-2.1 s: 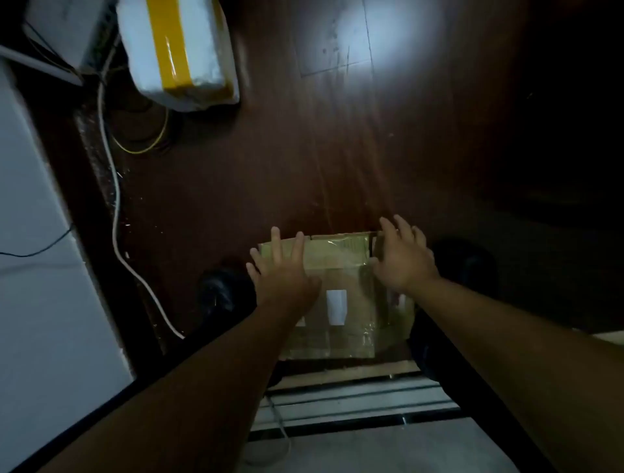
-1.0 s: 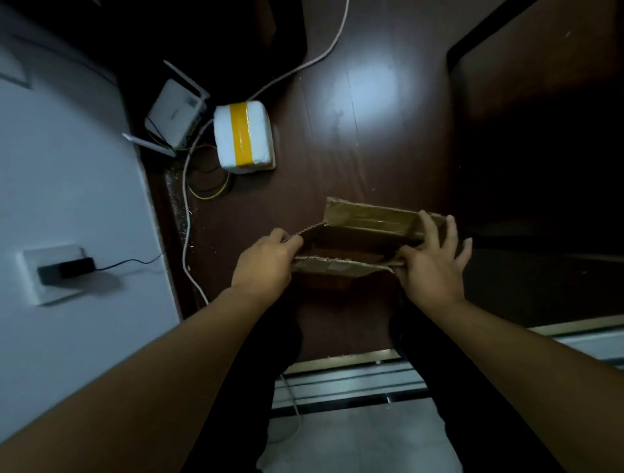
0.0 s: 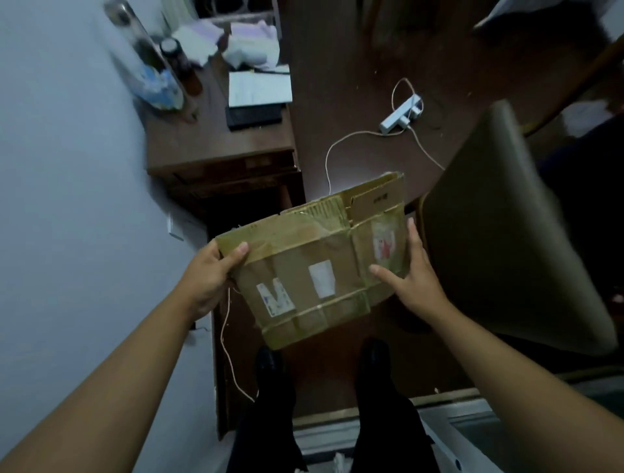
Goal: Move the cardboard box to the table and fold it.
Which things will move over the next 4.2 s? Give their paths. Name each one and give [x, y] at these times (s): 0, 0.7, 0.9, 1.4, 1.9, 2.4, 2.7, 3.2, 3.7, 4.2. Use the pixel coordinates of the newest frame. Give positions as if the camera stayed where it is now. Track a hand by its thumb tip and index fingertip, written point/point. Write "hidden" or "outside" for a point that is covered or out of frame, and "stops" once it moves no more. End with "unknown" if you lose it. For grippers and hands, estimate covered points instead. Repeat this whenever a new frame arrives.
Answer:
brown cardboard box with white labels: [320, 261] [388, 215] [369, 214] [306, 182] [310, 138] [347, 53] outside outside outside outside
left hand: [245, 246]/[250, 238] [313, 239]/[267, 205] [288, 231]/[230, 193] [258, 217]/[224, 167] [262, 185]/[244, 145] [300, 95]/[281, 53] [345, 15]/outside outside outside outside
right hand: [372, 266]/[411, 217] [460, 203]/[520, 147] [442, 217]/[486, 158] [365, 233]/[392, 183] [370, 186]/[401, 138] [400, 103]/[435, 58] [441, 22]/outside outside outside outside

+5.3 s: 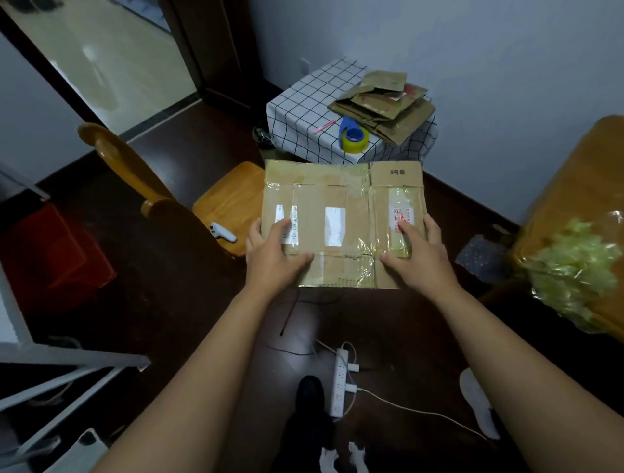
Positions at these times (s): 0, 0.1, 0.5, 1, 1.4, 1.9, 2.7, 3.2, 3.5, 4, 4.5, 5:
brown cardboard box with white labels: [343, 224] [338, 207] [361, 164] [382, 106] [386, 60] [358, 31] [354, 1] outside [353, 5] [345, 13] [352, 24] [314, 36]
left hand: [310, 250]/[288, 218] [305, 233]/[285, 201] [328, 187]/[312, 159] [357, 121]/[342, 99] [359, 78]/[345, 58] [335, 45]/[323, 29] [332, 11]/outside [336, 5]/outside [328, 10]/outside [327, 16]/[315, 3] [339, 30]/[327, 17] [303, 34]/[299, 35]
right hand: [381, 253]/[402, 220] [376, 237]/[398, 205] [393, 194]/[417, 168] [410, 126]/[423, 107] [412, 82]/[426, 62] [380, 52]/[394, 35] [372, 19]/[384, 7] [373, 16]/[392, 5] [361, 23]/[382, 11] [349, 33]/[377, 20] [356, 34]/[378, 26] [320, 48]/[337, 35]

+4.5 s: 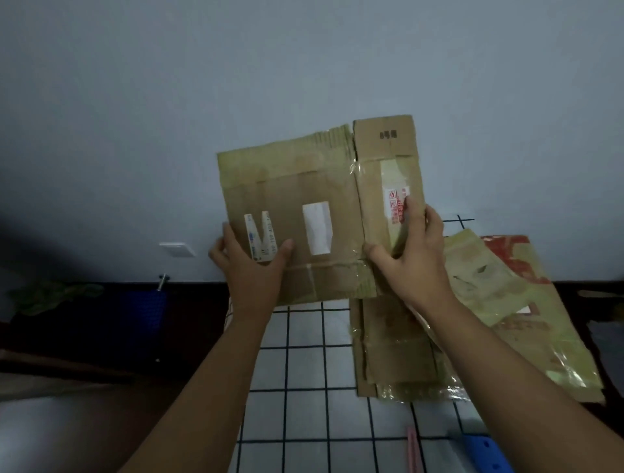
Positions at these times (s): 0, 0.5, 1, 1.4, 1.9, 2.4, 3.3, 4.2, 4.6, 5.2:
brown cardboard box with white labels: [324, 215] [269, 422] outside outside outside outside outside outside outside outside
left hand: [290, 241]/[224, 221] [224, 377]/[196, 354] outside outside outside outside outside/[261, 463] outside/[272, 447] outside/[286, 454] outside/[286, 450]
right hand: [366, 242]/[409, 194] [353, 414]/[378, 328] outside outside/[376, 467] outside outside/[374, 472] outside/[344, 454] outside/[300, 437] outside/[314, 434] outside/[427, 454]

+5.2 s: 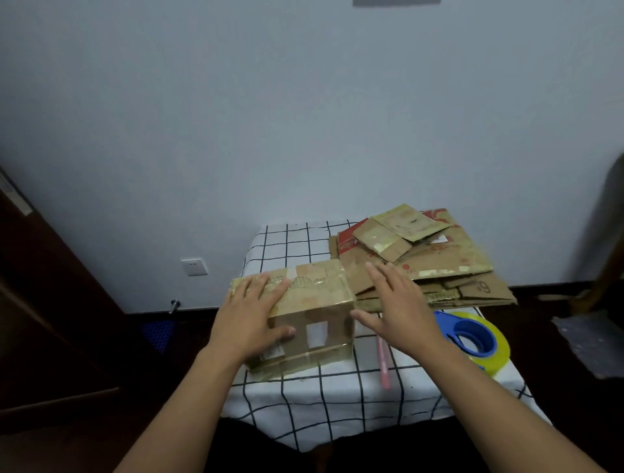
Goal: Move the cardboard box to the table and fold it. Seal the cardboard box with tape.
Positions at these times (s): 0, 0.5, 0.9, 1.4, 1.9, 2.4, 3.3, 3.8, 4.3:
brown cardboard box with white labels: [295, 314] [316, 315] [311, 322] stops
blue tape dispenser with yellow tape roll: [471, 340] [462, 339] [458, 337] [407, 273] [324, 261] [331, 259] [334, 261] [327, 257] [324, 260]
left hand: [297, 326]/[286, 271] [314, 323]/[305, 268] [308, 332]/[301, 277] [316, 319]/[300, 276] [304, 305]/[273, 263] [321, 234]/[316, 230] [315, 218]/[310, 221] [237, 185]/[242, 185] [205, 192]/[215, 198]
right hand: [349, 309]/[367, 260] [443, 367]/[457, 337] [449, 357]/[461, 344] [416, 283]/[417, 262] [325, 243]/[328, 233] [326, 235]/[329, 236] [323, 217]/[321, 234] [329, 237]/[326, 213] [308, 256]/[316, 223]

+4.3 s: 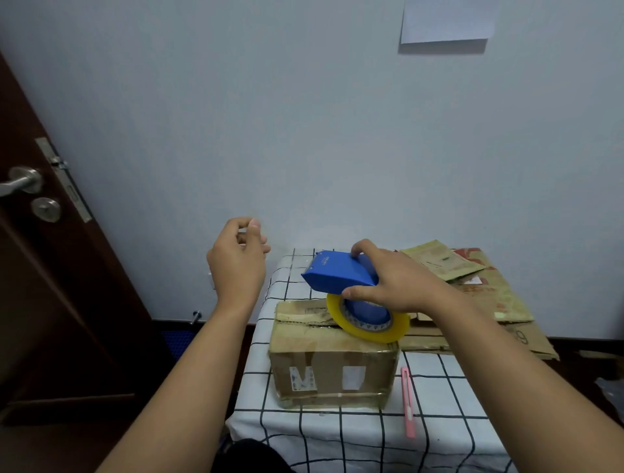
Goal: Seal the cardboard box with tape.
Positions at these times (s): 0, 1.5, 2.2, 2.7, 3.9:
brown cardboard box with white labels: [334, 354] [334, 354] [334, 354] [337, 351] [310, 349]
blue tape dispenser with yellow tape roll: [357, 294] [383, 300] [383, 300] [387, 298] [363, 308]
left hand: [251, 219]/[260, 226] [264, 318]/[267, 320] [318, 335]/[288, 303] [316, 354]/[291, 296] [298, 312]/[295, 293]
right hand: [342, 289]/[351, 256] [362, 298]/[344, 268] [360, 296]/[343, 267] [362, 295]/[345, 266] [335, 302]/[327, 271]

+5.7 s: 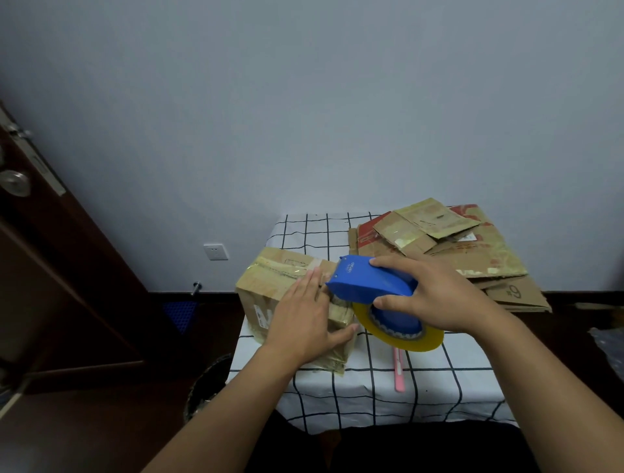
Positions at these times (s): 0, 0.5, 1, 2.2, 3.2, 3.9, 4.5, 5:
brown cardboard box with white labels: [294, 306] [294, 305] [299, 301] [300, 300] [318, 290] [298, 288] [301, 283] [300, 283]
blue tape dispenser with yellow tape roll: [384, 298] [406, 312] [397, 325] [417, 338] [436, 320] [411, 324] [388, 316] [384, 311]
left hand: [358, 323]/[331, 268] [350, 319]/[336, 268] [358, 325]/[357, 271] [359, 311]/[355, 275] [317, 298]/[330, 257] [312, 325]/[301, 293] [318, 304]/[310, 261] [314, 288]/[306, 253]
right hand: [374, 299]/[367, 256] [392, 311]/[384, 266] [392, 335]/[392, 293] [391, 330]/[384, 292] [409, 306]/[410, 269] [388, 314]/[391, 275] [381, 322]/[372, 275] [383, 323]/[371, 274]

